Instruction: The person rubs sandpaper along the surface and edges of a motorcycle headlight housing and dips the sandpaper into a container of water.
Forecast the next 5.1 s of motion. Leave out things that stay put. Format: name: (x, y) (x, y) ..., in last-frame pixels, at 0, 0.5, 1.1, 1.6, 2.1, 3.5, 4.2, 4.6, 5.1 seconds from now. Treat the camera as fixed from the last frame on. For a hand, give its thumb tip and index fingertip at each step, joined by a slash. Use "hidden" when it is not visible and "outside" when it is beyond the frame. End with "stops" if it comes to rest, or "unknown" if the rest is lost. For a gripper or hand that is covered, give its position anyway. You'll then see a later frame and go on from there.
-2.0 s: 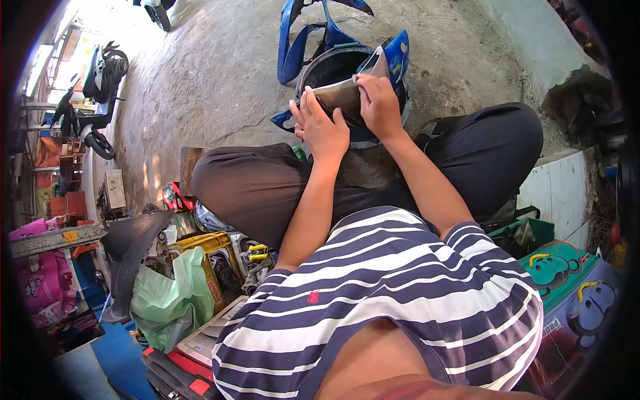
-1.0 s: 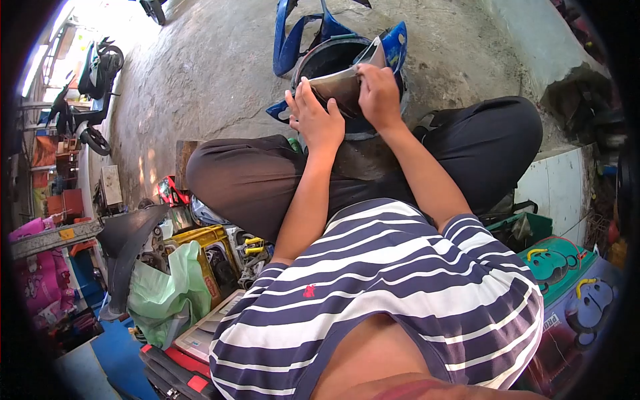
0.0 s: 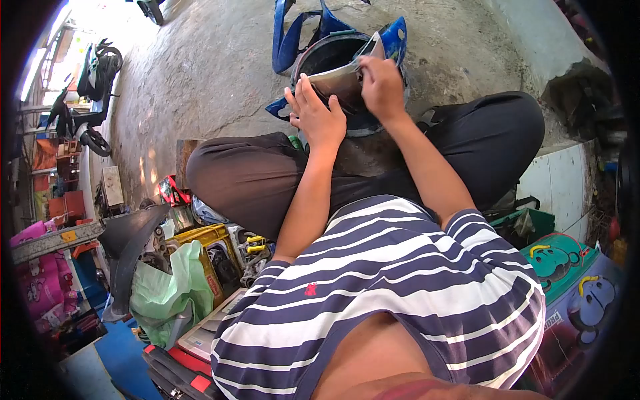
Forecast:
small piece of sandpaper: (359, 66) (360, 65) (359, 64) (354, 65) (361, 55) (364, 42) (374, 39) stops
right hand: (366, 67)/(360, 60) (367, 65)/(362, 58) (365, 65)/(360, 59) (364, 69)/(359, 64) (369, 57)/(363, 54) (379, 44)/(369, 37) (377, 44)/(371, 39) (385, 45)/(377, 39) (383, 44)/(377, 38)

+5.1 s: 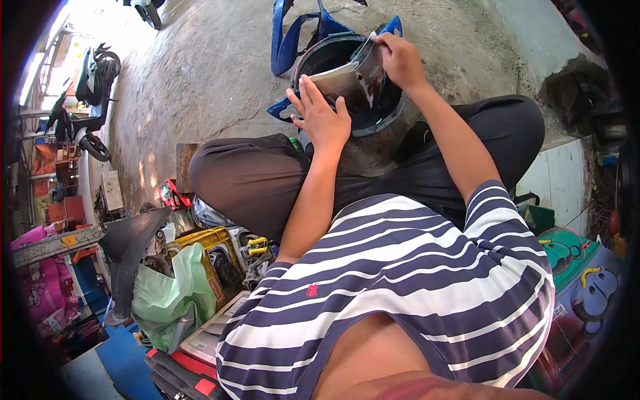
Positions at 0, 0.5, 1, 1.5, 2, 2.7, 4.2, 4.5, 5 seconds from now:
small piece of sandpaper: (374, 38) (371, 40) (364, 43) (357, 55) (354, 70) stops
right hand: (381, 44)/(375, 39) (377, 46)/(372, 41) (375, 49)/(365, 42) (369, 63)/(359, 54) (363, 77)/(355, 70) (367, 68)/(362, 61) (366, 68)/(362, 60) (368, 65)/(364, 58) (363, 69)/(359, 64)

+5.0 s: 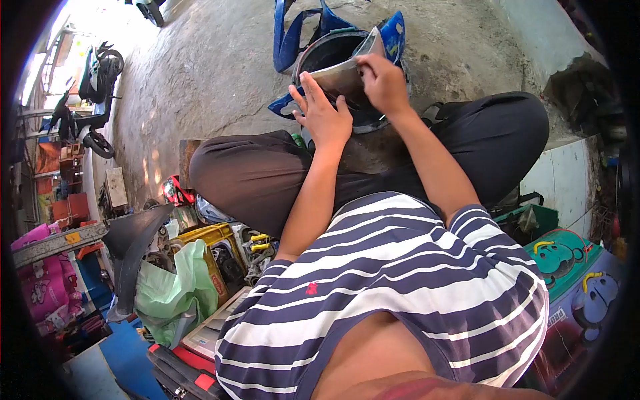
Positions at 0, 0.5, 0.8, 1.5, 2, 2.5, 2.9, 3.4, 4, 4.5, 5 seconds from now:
small piece of sandpaper: (358, 64) (359, 63) (354, 62) (365, 59) (354, 57) (367, 46) (358, 62) (355, 67) (360, 58) (355, 63) (356, 64)
right hand: (364, 65)/(360, 60) (366, 66)/(364, 60) (361, 67)/(356, 61) (370, 58)/(367, 52) (363, 62)/(356, 56) (381, 54)/(367, 46) (377, 69)/(362, 61) (376, 73)/(361, 65) (374, 63)/(362, 54) (375, 72)/(360, 63) (374, 70)/(360, 61)

